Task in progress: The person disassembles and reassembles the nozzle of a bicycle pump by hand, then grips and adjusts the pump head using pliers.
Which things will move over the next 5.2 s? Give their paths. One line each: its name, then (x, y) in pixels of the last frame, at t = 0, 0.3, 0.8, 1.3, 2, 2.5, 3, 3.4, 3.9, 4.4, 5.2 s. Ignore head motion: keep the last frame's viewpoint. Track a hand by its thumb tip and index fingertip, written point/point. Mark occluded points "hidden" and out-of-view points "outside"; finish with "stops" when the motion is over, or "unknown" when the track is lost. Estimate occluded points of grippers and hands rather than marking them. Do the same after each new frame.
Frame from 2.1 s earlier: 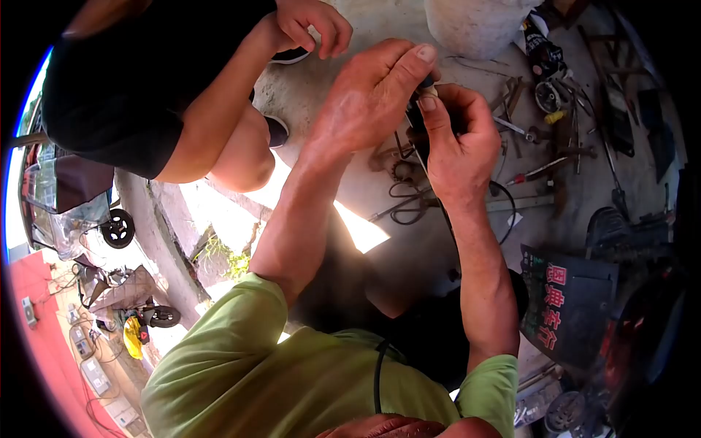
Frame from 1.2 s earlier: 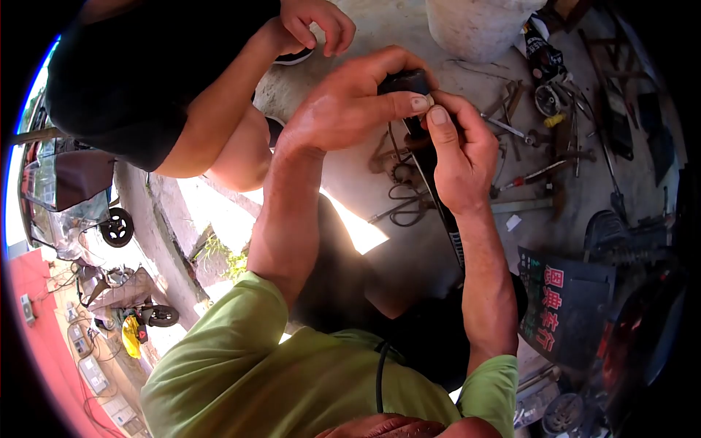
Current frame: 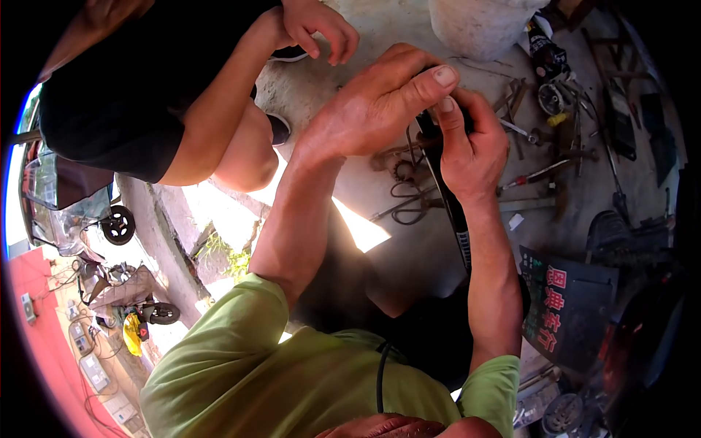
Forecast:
black bicycle pump: (437, 168) (434, 168) (442, 178) (435, 176) (407, 150) (407, 147) (403, 146) (415, 162) (417, 164) (421, 163) (431, 164)
black pump hose with white nozzle: (445, 96) (435, 99) (440, 97) (423, 94) (396, 74) (398, 75) (424, 89) (418, 87) (425, 89) (419, 88) (427, 88)
left hand: (453, 75)/(447, 78) (444, 67)/(439, 76) (447, 76)/(443, 83) (424, 67)/(427, 81) (394, 47)/(399, 68) (394, 49)/(394, 68) (400, 54)/(398, 73) (411, 55)/(412, 72) (422, 56)/(425, 72) (417, 57)/(423, 74) (429, 59)/(429, 75)
right hand: (440, 97)/(443, 95) (428, 106)/(436, 101) (432, 101)/(438, 97) (440, 174)/(444, 160) (491, 233)/(493, 214) (551, 214)/(557, 212) (471, 256)/(483, 236) (413, 113)/(431, 98) (418, 95)/(430, 85) (413, 97)/(422, 88) (421, 95)/(432, 91)

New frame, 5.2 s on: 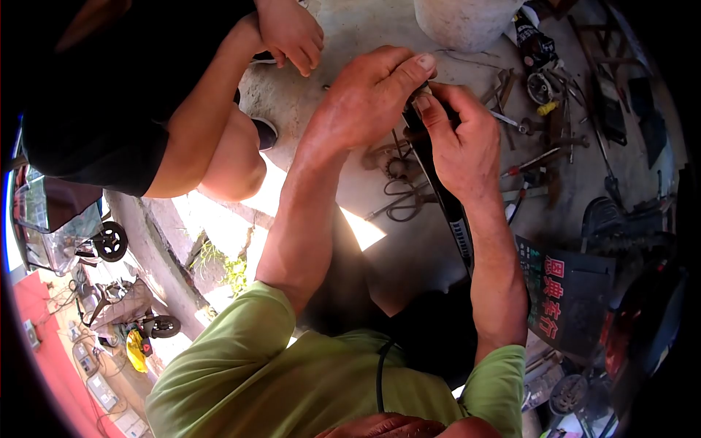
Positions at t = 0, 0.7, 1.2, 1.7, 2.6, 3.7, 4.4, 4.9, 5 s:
black bicycle pump: (433, 173) (429, 177) (438, 181) (468, 212) (433, 232) (517, 264) stops
black pump hose with white nozzle: (424, 92) (426, 97) (425, 97) (430, 106) (474, 169) (455, 192) (446, 176) (449, 180) (452, 182)
left hand: (427, 63)/(425, 77) (428, 69)/(425, 81) (428, 67)/(426, 81) (435, 73)/(430, 88) (396, 159)/(388, 159) (458, 182)/(440, 186) (447, 174)/(431, 169) (445, 180)/(443, 178) (447, 185)/(443, 181)
right hand: (419, 100)/(429, 95) (419, 103)/(431, 97) (417, 104)/(427, 103) (419, 117)/(438, 120) (463, 181)/(470, 168) (463, 197)/(448, 221) (459, 194)/(449, 209) (465, 192)/(456, 208) (469, 191)/(460, 217)

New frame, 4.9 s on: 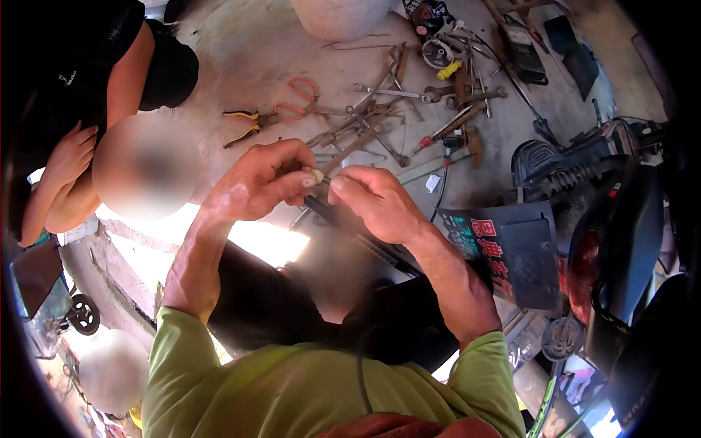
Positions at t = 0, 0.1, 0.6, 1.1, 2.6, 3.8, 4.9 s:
black bicycle pump: (359, 239) (359, 239) (359, 239) (359, 239) (359, 239) (291, 259) (295, 259)
black pump hose with white nozzle: (315, 176) (316, 177) (322, 172) (257, 130) (272, 211) (308, 219) (302, 217)
left hand: (309, 178)/(309, 176) (310, 182)/(309, 179) (317, 192)/(313, 169) (140, 89)/(151, 87) (263, 207)/(270, 205) (292, 231)/(294, 218) (289, 219)/(292, 210)
right hand: (334, 182)/(336, 200) (336, 180)/(336, 209) (338, 183)/(343, 186) (402, 178)/(404, 167) (379, 262)/(379, 250) (360, 239)/(360, 232) (352, 233)/(354, 229)

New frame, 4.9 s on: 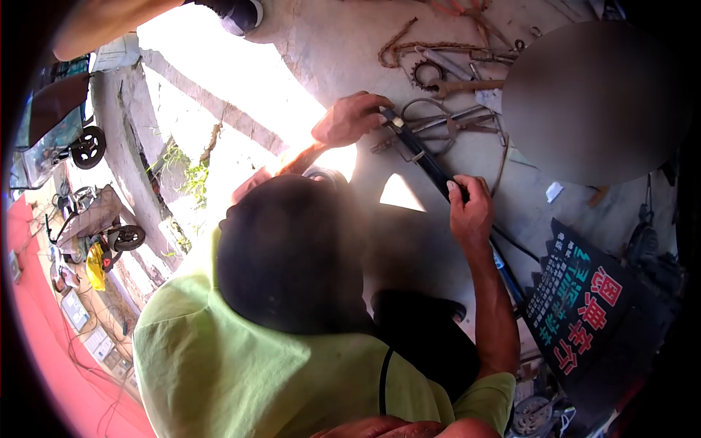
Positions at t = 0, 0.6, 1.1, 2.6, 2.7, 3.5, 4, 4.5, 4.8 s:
black bicycle pump: (440, 180) (439, 178) (436, 178) (454, 199) (455, 199) (459, 198) (465, 207) (370, 125) (400, 179)
right hand: (452, 184)/(458, 180) (446, 184)/(453, 180) (443, 183)/(447, 192) (396, 127)/(405, 123) (397, 127)/(405, 122) (394, 129)/(403, 123) (398, 126)/(404, 121) (394, 128)/(402, 121) (400, 127)/(407, 124)

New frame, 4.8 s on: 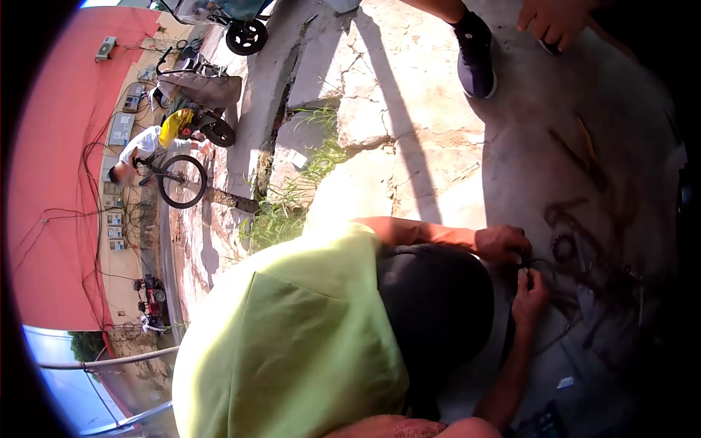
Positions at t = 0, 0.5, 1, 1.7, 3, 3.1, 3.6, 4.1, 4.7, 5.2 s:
black bicycle pump: (513, 318) (518, 340) (526, 346) (521, 346) (518, 350) (518, 350) (521, 354) (533, 356) hidden hidden
black pump hose with white nozzle: (525, 270) (531, 275) (554, 283) (547, 286) (544, 286) (546, 288) (545, 289) (562, 284) hidden hidden
left hand: (515, 263)/(527, 255) (525, 263)/(536, 258) (549, 270)/(550, 267) (548, 274)/(541, 267) (544, 276)/(541, 270) (544, 278)/(541, 271) (543, 279)/(544, 271) (565, 268)/(563, 266) unknown
right hand: (523, 271)/(527, 271) (527, 276)/(527, 277) (552, 289)/(554, 285) (540, 287)/(546, 289) (538, 293)/(546, 292) (542, 295)/(548, 294) (544, 291)/(541, 299) (554, 288)/(563, 282) unknown

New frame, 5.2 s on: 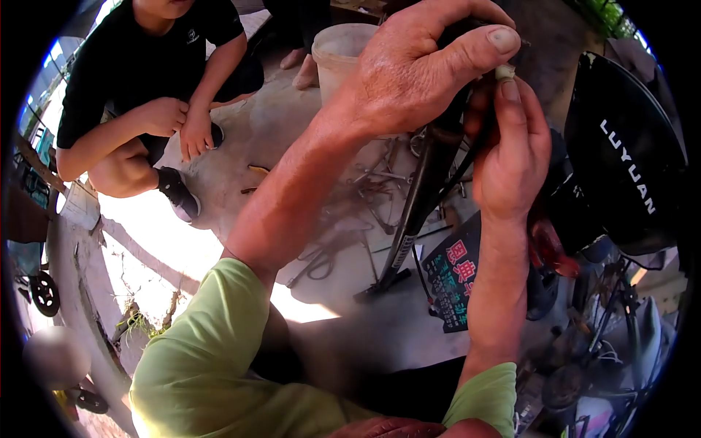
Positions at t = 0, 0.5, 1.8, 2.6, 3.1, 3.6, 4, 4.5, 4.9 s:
black bicycle pump: (428, 181) (421, 176) (420, 168) (419, 169) (418, 167) stops
black pump hose with white nozzle: (505, 72) (500, 69) (493, 67) (490, 63) (498, 71) (494, 67) (488, 63) (483, 59) (486, 58)
left hand: (492, 34)/(504, 22) (489, 44)/(506, 24) (471, 58)/(490, 14) (475, 53)/(488, 15) (480, 52)/(499, 19) (479, 53)/(496, 11) (471, 44)/(479, 10) (463, 45)/(480, 12) (469, 39)/(483, 8)
right hand: (511, 83)/(480, 68) (497, 77)/(488, 61) (500, 72)/(482, 63) (505, 76)/(474, 62) (484, 72)/(482, 67) (490, 69)/(477, 64) (471, 61)/(478, 59) (469, 56)/(476, 56) (485, 64)/(462, 54)

